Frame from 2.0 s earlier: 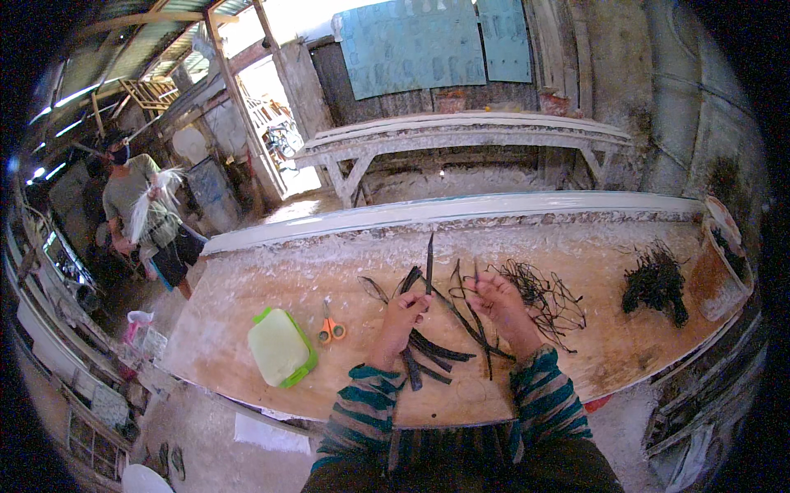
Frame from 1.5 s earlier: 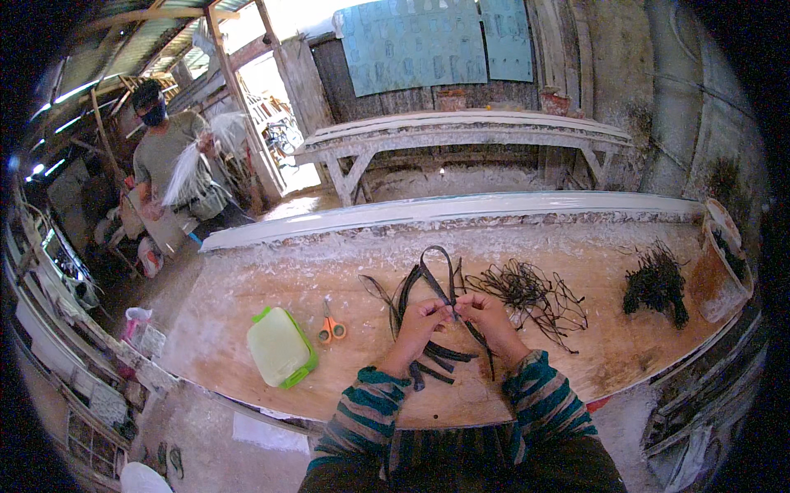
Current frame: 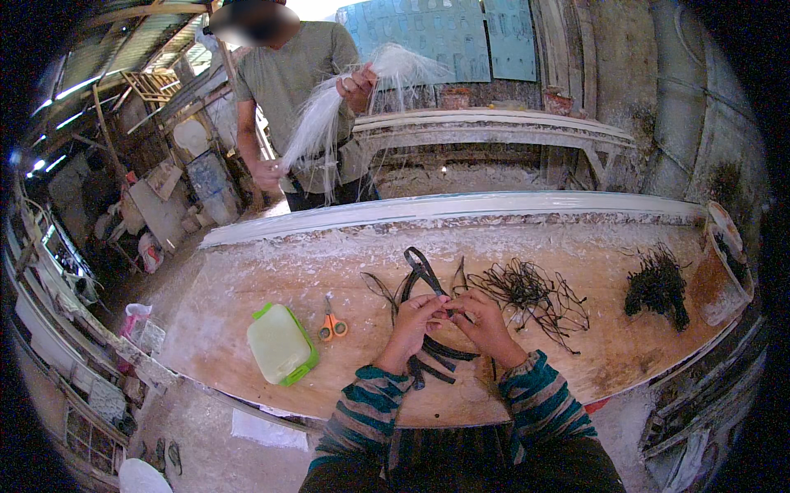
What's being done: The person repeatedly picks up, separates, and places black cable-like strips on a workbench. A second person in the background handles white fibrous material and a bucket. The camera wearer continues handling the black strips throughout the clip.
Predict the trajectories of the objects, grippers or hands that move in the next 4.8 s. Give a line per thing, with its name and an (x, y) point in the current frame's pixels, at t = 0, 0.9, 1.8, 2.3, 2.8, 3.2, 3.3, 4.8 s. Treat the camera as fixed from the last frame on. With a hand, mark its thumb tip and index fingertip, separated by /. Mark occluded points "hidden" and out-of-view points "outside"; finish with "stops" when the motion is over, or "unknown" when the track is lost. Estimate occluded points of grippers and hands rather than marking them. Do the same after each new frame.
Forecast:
black cable-like strip: (418, 264) (430, 292) (438, 304) (440, 289) (453, 274) (460, 275) (464, 276) (460, 312)
left hand: (441, 297)/(447, 299) (446, 301)/(446, 300) (447, 306)/(446, 302) (452, 304)/(450, 302) (444, 303)/(445, 303) (444, 305)/(448, 305) (445, 304)/(448, 304) (462, 318)/(451, 300)
right hand: (457, 318)/(451, 305) (462, 302)/(458, 299) (465, 301)/(460, 307) (462, 304)/(461, 306) (463, 314)/(460, 308) (464, 318)/(460, 314) (462, 317)/(458, 314) (466, 303)/(465, 307)

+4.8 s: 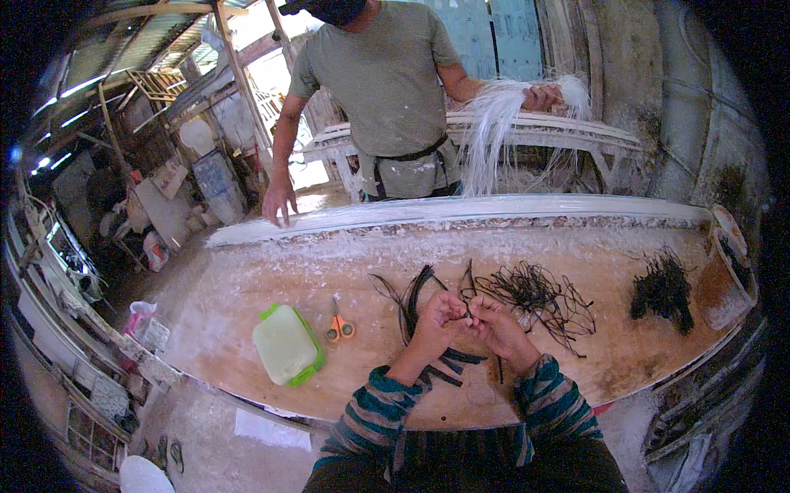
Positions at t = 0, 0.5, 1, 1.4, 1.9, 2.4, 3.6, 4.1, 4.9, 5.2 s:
left hand: (469, 320)/(458, 303) (462, 312)/(462, 308) (461, 313)/(459, 309) (466, 315)/(460, 307) (458, 310)/(452, 301) (460, 313)/(458, 306) (460, 308)/(459, 299) (462, 309)/(459, 303) (447, 305)/(447, 303) (466, 315)/(460, 289)
right hand: (473, 305)/(472, 310) (471, 313)/(470, 310) (474, 303)/(472, 308) (474, 302)/(473, 304) (468, 309)/(466, 304) (467, 310)/(467, 306) (468, 307)/(463, 307) (468, 308)/(468, 300) (467, 312)/(473, 311) (488, 292)/(481, 288)

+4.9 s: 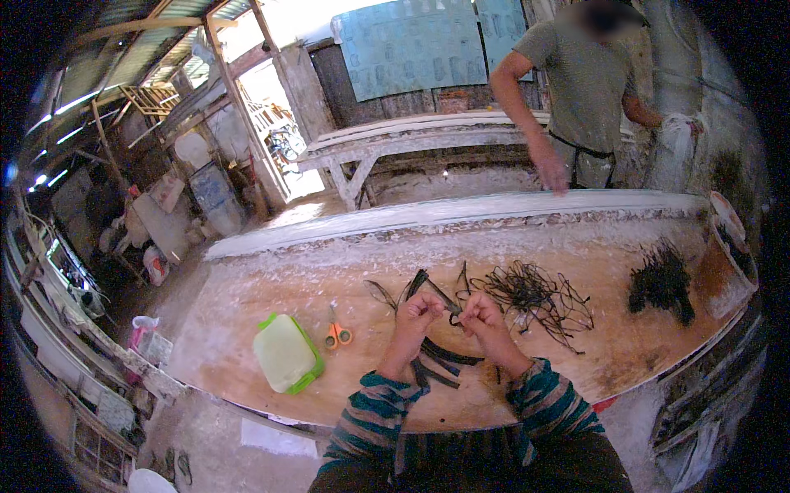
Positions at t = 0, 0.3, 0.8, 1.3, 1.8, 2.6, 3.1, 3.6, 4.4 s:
black cable-like strip: (454, 317) (465, 305) (469, 303) (463, 302) (458, 301) (451, 301) (467, 303) (437, 315) (480, 311)
left hand: (443, 307)/(443, 305) (461, 316)/(455, 291) (455, 316)/(451, 311) (451, 311)/(453, 306) (450, 308)/(455, 303) (438, 301)/(438, 304) (459, 318)/(452, 318) (427, 297)/(428, 295) (468, 337)/(465, 335)
right hand: (463, 314)/(469, 312) (483, 293)/(476, 289) (473, 303)/(467, 289) (476, 297)/(467, 294) (481, 291)/(469, 290) (470, 309)/(470, 296) (489, 294)/(485, 286) (458, 326)/(450, 329) (489, 297)/(484, 286)

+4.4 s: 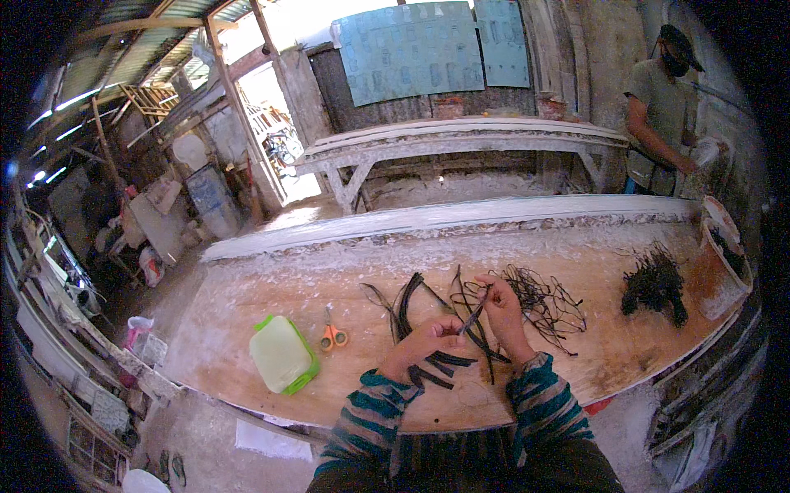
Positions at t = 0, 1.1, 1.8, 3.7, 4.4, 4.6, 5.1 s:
black cable-like strip: (474, 313) (450, 313) (469, 305) (432, 320) (453, 309) (474, 307) (471, 300)
left hand: (462, 339)/(459, 337) (446, 319)/(445, 316) (447, 313)/(441, 316) (425, 304)/(424, 304) (444, 315)/(443, 313) (470, 340)/(465, 339) (455, 316)/(449, 320)
right hand: (483, 300)/(478, 289) (453, 325)/(462, 325) (476, 300)/(479, 297) (445, 341)/(442, 336) (460, 316)/(470, 314) (475, 300)/(478, 298) (476, 296)/(476, 291)

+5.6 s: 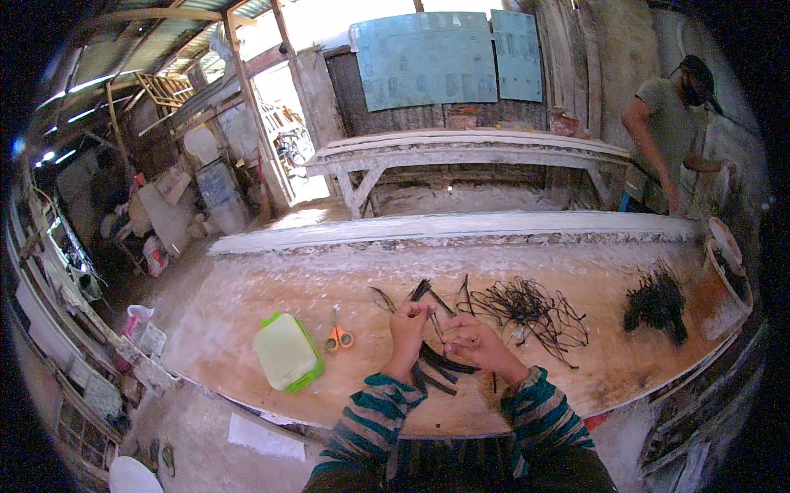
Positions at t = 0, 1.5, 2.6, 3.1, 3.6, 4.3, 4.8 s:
black cable-like strip: (437, 328) (434, 330) (483, 311) (479, 307) (436, 332) (481, 306) (482, 306)
left hand: (429, 307)/(429, 307) (428, 303)/(426, 303) (483, 344)/(484, 346) (458, 322)/(462, 323) (431, 305)/(427, 307) (446, 312)/(446, 311) (466, 334)/(462, 333)
right hand: (445, 353)/(442, 343) (445, 350)/(443, 346) (487, 307)/(486, 303) (482, 307)/(484, 304) (441, 348)/(434, 341) (483, 302)/(480, 309) (495, 294)/(488, 304)

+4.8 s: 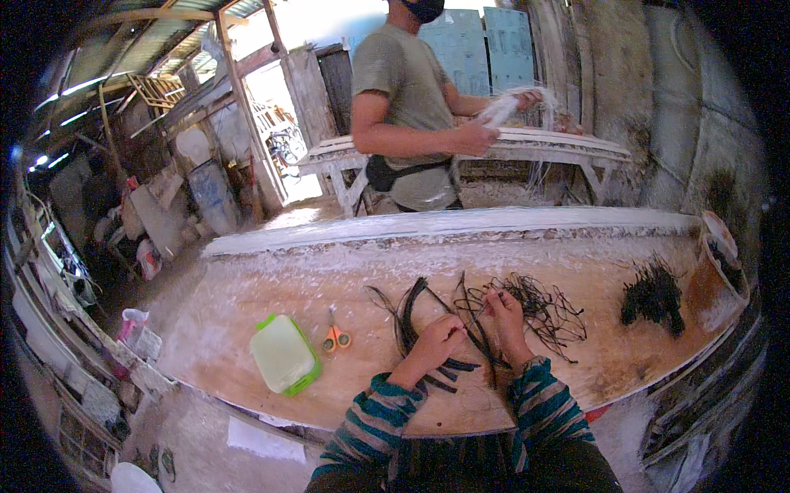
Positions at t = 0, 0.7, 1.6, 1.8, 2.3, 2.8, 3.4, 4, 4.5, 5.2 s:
black cable-like strip: (468, 334) (468, 334) (458, 326) (456, 324) (453, 308) (450, 295) (453, 295) (458, 293) (459, 295) (464, 286)
left hand: (464, 331)/(459, 331) (458, 320)/(458, 322) (442, 315)/(442, 305) (443, 324)/(448, 310) (433, 310)/(433, 304) (410, 297)/(409, 286) (397, 292)/(394, 279) (396, 291)/(396, 278) (398, 293)/(396, 277) (413, 296)/(414, 292)
right hand: (492, 290)/(485, 301) (497, 287)/(493, 293) (468, 336)/(473, 332) (470, 332)/(472, 330) (467, 318)/(468, 316) (488, 299)/(482, 297) (484, 306)/(482, 297) (486, 301)/(486, 296) (493, 295)/(491, 294) (531, 276)/(527, 269)

